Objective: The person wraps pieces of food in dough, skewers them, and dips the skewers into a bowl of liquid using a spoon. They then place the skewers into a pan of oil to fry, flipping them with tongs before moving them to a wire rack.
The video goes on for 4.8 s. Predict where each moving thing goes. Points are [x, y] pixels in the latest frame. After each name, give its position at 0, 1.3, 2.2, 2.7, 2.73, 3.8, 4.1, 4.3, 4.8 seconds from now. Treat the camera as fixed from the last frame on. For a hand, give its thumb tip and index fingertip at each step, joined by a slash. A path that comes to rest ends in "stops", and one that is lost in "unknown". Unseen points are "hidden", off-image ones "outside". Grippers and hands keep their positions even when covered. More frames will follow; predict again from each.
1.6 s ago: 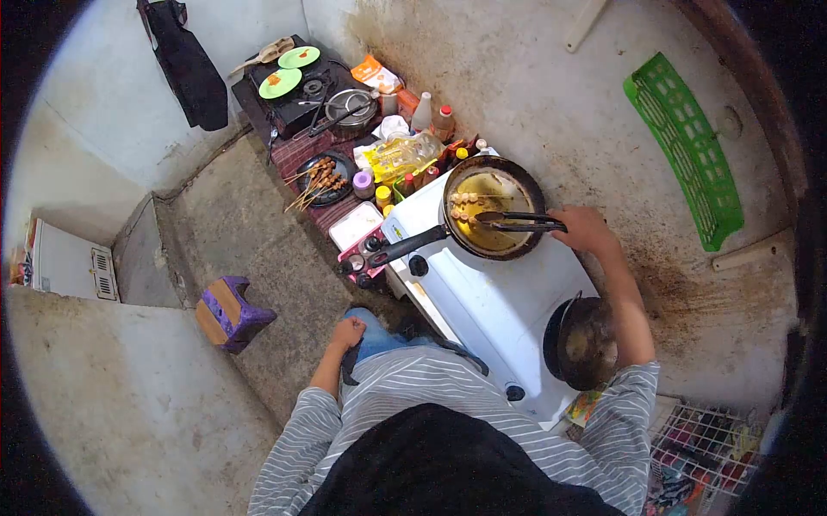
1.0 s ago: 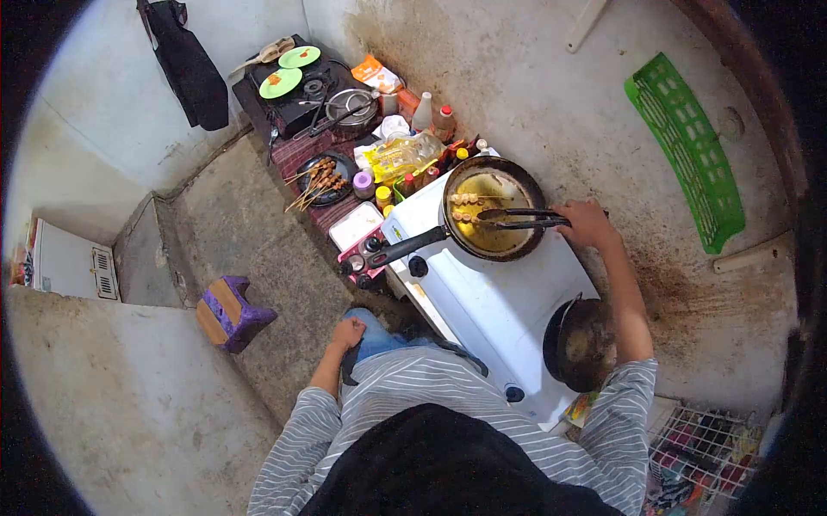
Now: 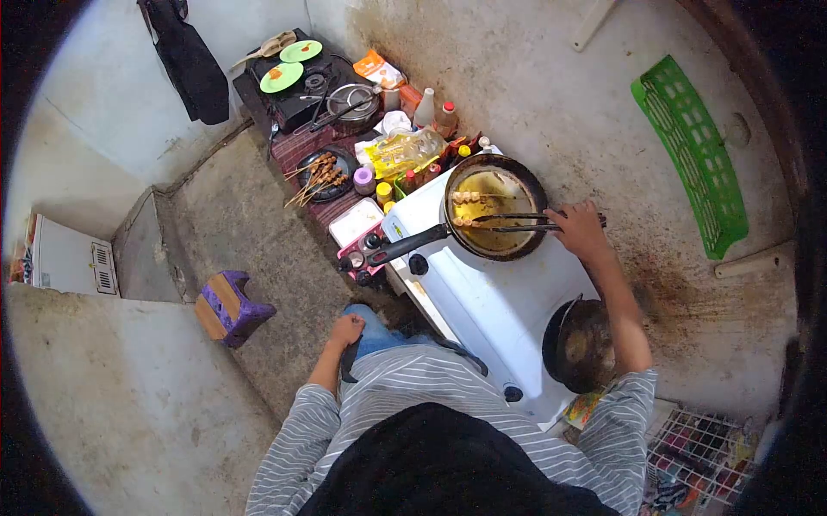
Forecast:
black-handled metal tongs: [523, 222] [520, 200] [524, 200] [534, 189] [534, 189] [520, 191] [522, 198] [532, 201] [518, 207]
fried dough-wrapped skewer: [477, 197] [478, 198] [478, 207] [481, 198] [481, 198] [481, 198] [478, 213] stops
right hand: [557, 233]/[548, 211] [552, 215]/[543, 193] [558, 209]/[551, 191] [566, 204]/[560, 183] [564, 205]/[559, 183] [545, 195]/[536, 180] [550, 207]/[539, 184] [561, 214]/[550, 186] [545, 219]/[535, 188]

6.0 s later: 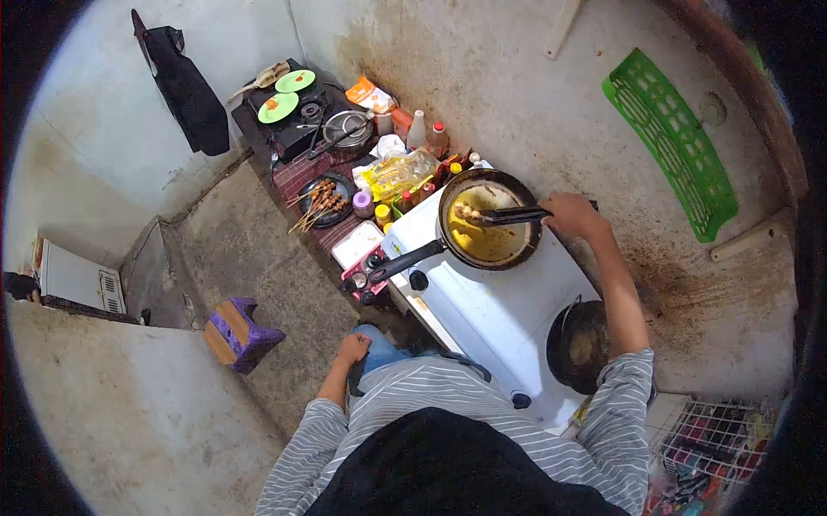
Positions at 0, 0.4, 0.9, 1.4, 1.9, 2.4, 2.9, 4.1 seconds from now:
black-handled metal tongs: [519, 214] [526, 208] [530, 212] [539, 223] [542, 249] [518, 273] [486, 260] [481, 250]
fried dough-wrapped skewer: [478, 214] [493, 201] [498, 207] [511, 210] [511, 230] [486, 246] [455, 238] [451, 228]
fried dough-wrapped skewer: [474, 219] [489, 206] [494, 211] [506, 212] [506, 231] [482, 246] [452, 238] [448, 229]
left hand: [370, 341]/[365, 341] [371, 339]/[366, 341] [370, 339]/[366, 340] [361, 333]/[358, 332] [348, 321]/[341, 320] [351, 263]/[348, 268] [391, 274]/[392, 263] [392, 274]/[393, 265]
right hand: [547, 222]/[547, 212] [557, 218]/[559, 212] [559, 222]/[565, 220] [568, 235]/[573, 236] [564, 267]/[570, 270] [537, 294]/[546, 293] [503, 279]/[512, 281] [499, 268]/[509, 269]

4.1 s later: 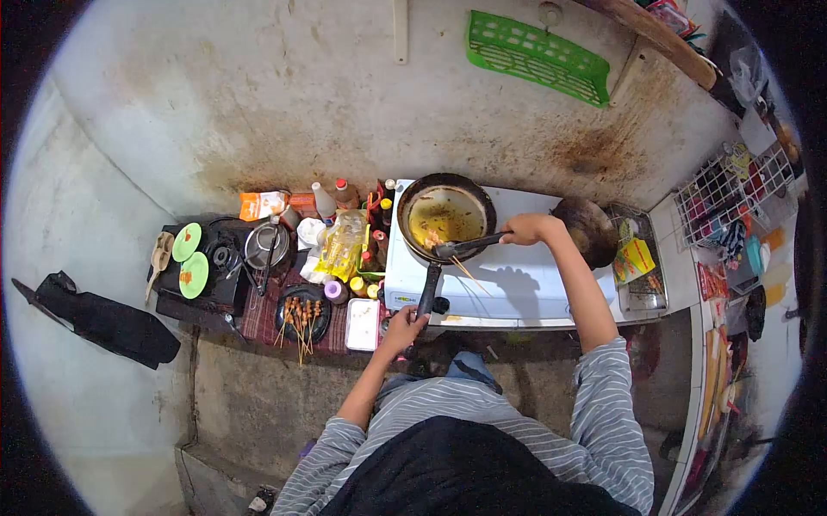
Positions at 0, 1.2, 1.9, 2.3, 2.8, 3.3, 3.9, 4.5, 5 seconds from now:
black-handled metal tongs: [476, 244] [465, 233] [461, 224] stops
fried dough-wrapped skewer: [446, 249] [437, 244] [433, 236] [433, 237] [434, 240] [434, 239] [435, 235] [437, 243] [438, 243]
right hand: [500, 244]/[503, 238] [491, 228]/[493, 225] [488, 217]/[486, 214] [487, 217]/[485, 211] [489, 218]/[489, 216] [483, 217]/[490, 209] [487, 212]/[487, 203] [488, 220]/[490, 211] [484, 218]/[487, 208]

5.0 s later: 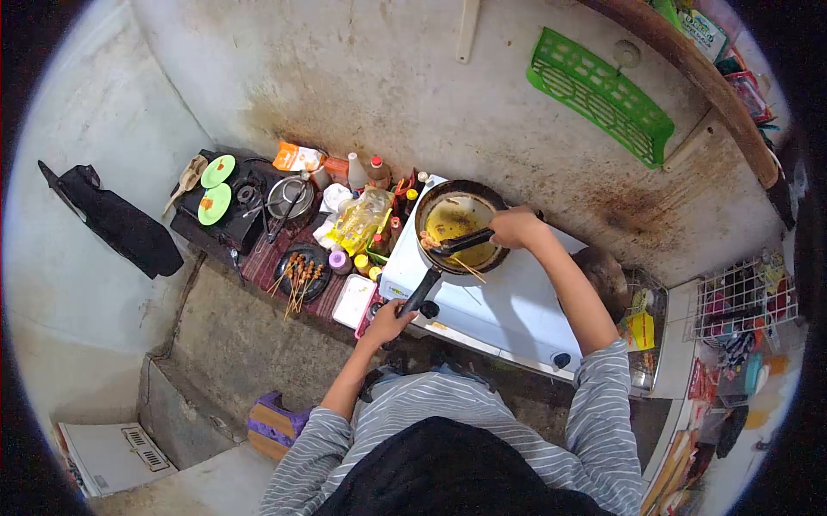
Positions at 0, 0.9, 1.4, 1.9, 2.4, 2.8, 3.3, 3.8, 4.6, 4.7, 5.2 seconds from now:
black-handled metal tongs: [470, 240] [475, 247] [476, 244] [480, 245] [499, 245] [556, 297] [612, 423] [655, 433] [665, 374] [668, 375] [673, 378]
fried dough-wrapped skewer: [443, 250] [445, 251] [447, 246] [450, 246] [465, 239] [529, 271] [609, 395] [655, 410] [659, 360] stops
fried dough-wrapped skewer: [439, 253] [440, 253] [443, 248] [445, 247] [460, 241] [520, 267] [595, 384] [641, 400] [643, 362] stops
left hand: [415, 314]/[404, 302] [417, 315]/[405, 302] [418, 314]/[407, 304] [417, 314]/[406, 303] [416, 313]/[407, 303] [450, 295]/[447, 284] [491, 404]/[489, 400] [466, 416]/[459, 412] [537, 396]/[528, 393] [527, 397]/[521, 391] [534, 404]/[526, 406]
right hand: [496, 242]/[503, 232] [503, 249]/[506, 240] [505, 248]/[507, 242] [509, 250]/[510, 245] [528, 257]/[531, 252] [581, 327]/[578, 321] [612, 455]/[611, 447] [655, 454]/[652, 453] [666, 386]/[672, 385] [670, 389]/[678, 385] [676, 392]/[681, 385]

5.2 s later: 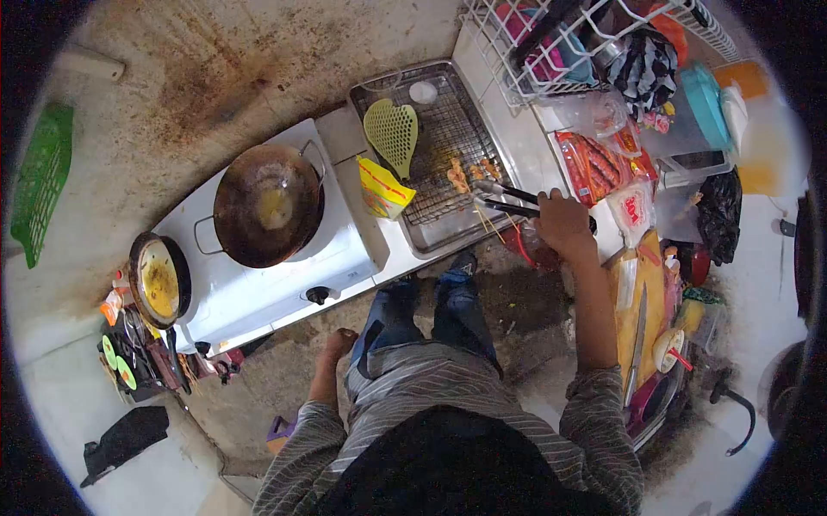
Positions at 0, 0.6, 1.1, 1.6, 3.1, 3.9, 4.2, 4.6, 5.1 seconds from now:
black-handled metal tongs: [514, 201] [506, 192] [516, 197] [520, 210] [519, 216] [441, 288] [373, 344] [289, 302] [235, 225]
left hand: [358, 335]/[357, 339] [363, 330]/[361, 331] [372, 319]/[364, 320] [458, 209]/[459, 197] [468, 203]/[457, 205] [433, 371]/[433, 356] [403, 412]/[406, 397] [317, 375]/[310, 359] [249, 285]/[251, 285]
right hand: [537, 223]/[546, 202] [533, 200]/[537, 194] [539, 222]/[551, 204] [525, 251]/[529, 242] [528, 257]/[531, 246] [456, 345]/[449, 323] [388, 391]/[408, 345] [323, 334]/[334, 304] [261, 267]/[270, 241]

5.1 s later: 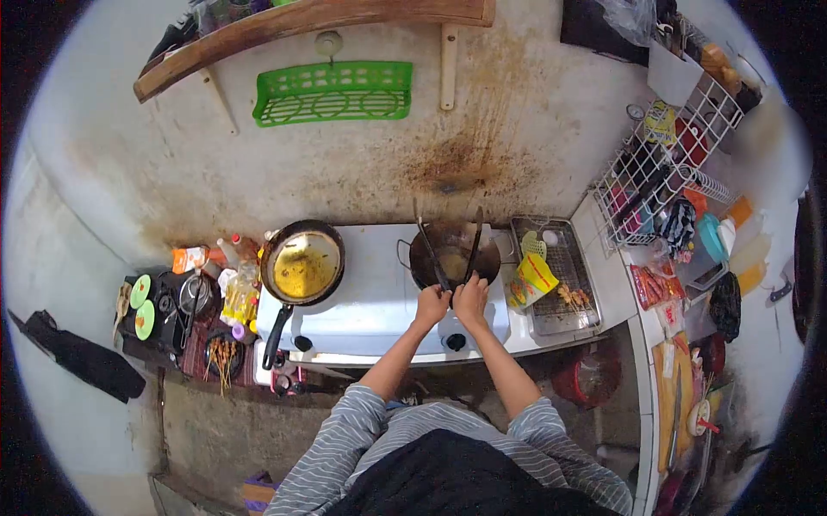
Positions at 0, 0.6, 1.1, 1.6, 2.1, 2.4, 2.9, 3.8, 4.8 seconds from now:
raw dough-wrapped skewer: hidden hidden hidden [703, 409] [703, 409] [703, 409] [709, 413] [725, 415] [726, 417]
left hand: [449, 291]/[443, 295] [442, 290]/[435, 294] [475, 304]/[471, 304] [500, 422]/[491, 420] [662, 429]/[656, 430] [699, 397]/[696, 391] [721, 399]/[721, 397] [735, 403]/[736, 401] [736, 398]/[737, 396]
right hand: [461, 286]/[477, 271] [454, 286]/[471, 272] [483, 312]/[498, 300] [493, 479]/[492, 479] [631, 475]/[631, 471] [690, 433]/[691, 432] [717, 410]/[720, 408] [737, 414]/[738, 412] [737, 435]/[736, 436]

